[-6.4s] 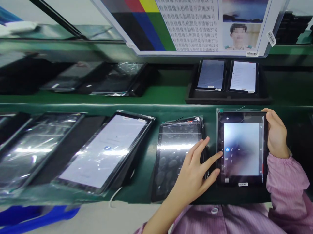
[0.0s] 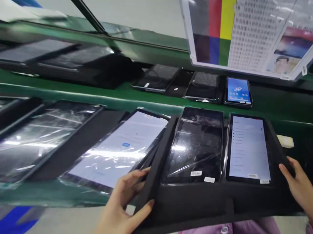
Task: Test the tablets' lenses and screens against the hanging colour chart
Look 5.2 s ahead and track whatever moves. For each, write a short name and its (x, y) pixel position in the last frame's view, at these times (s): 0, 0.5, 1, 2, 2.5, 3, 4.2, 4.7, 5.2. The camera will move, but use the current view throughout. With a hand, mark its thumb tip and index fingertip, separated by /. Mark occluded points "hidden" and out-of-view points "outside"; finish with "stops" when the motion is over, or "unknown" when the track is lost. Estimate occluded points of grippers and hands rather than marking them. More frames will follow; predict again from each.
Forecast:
black foam tray: (223, 182) (224, 173) stops
film-covered tablet with two labels: (197, 146) (204, 150) stops
tablet with blue home screen: (239, 91) (239, 91) (239, 91) (239, 91) (239, 91) (239, 91) (189, 165) (156, 159) (109, 149)
right hand: (281, 161)/(282, 157) (251, 176)/(262, 152) (265, 163)/(278, 144) (272, 133)/(277, 124) unknown

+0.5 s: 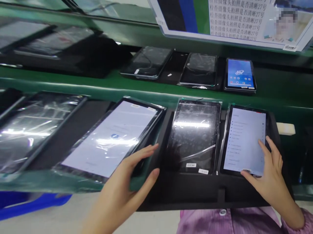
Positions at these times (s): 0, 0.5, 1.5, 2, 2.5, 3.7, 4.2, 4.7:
tablet with blue home screen: (240, 74) (240, 74) (240, 74) (240, 74) (240, 74) (179, 155) (141, 149) (84, 141)
right hand: (245, 165)/(258, 142) (260, 153)/(276, 133) (271, 121)/(277, 111) unknown

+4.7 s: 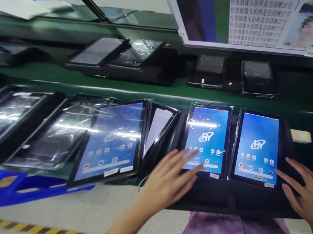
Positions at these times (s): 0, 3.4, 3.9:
left hand: (186, 174)/(197, 164) (203, 153)/(203, 155) (185, 169)/(195, 166)
right hand: (283, 181)/(276, 170) (310, 204)/(300, 193) (246, 179)/(237, 171)

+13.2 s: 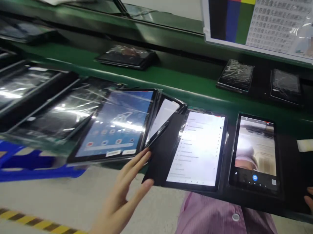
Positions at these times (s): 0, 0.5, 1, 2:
left hand: (152, 177)/(153, 155) (186, 177)/(167, 150) (164, 171)/(153, 151) (207, 166)/(190, 136)

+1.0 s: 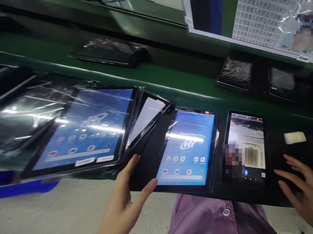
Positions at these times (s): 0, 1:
left hand: (149, 176)/(135, 155) (198, 167)/(177, 137)
right hand: (281, 182)/(275, 173) (252, 184)/(244, 169)

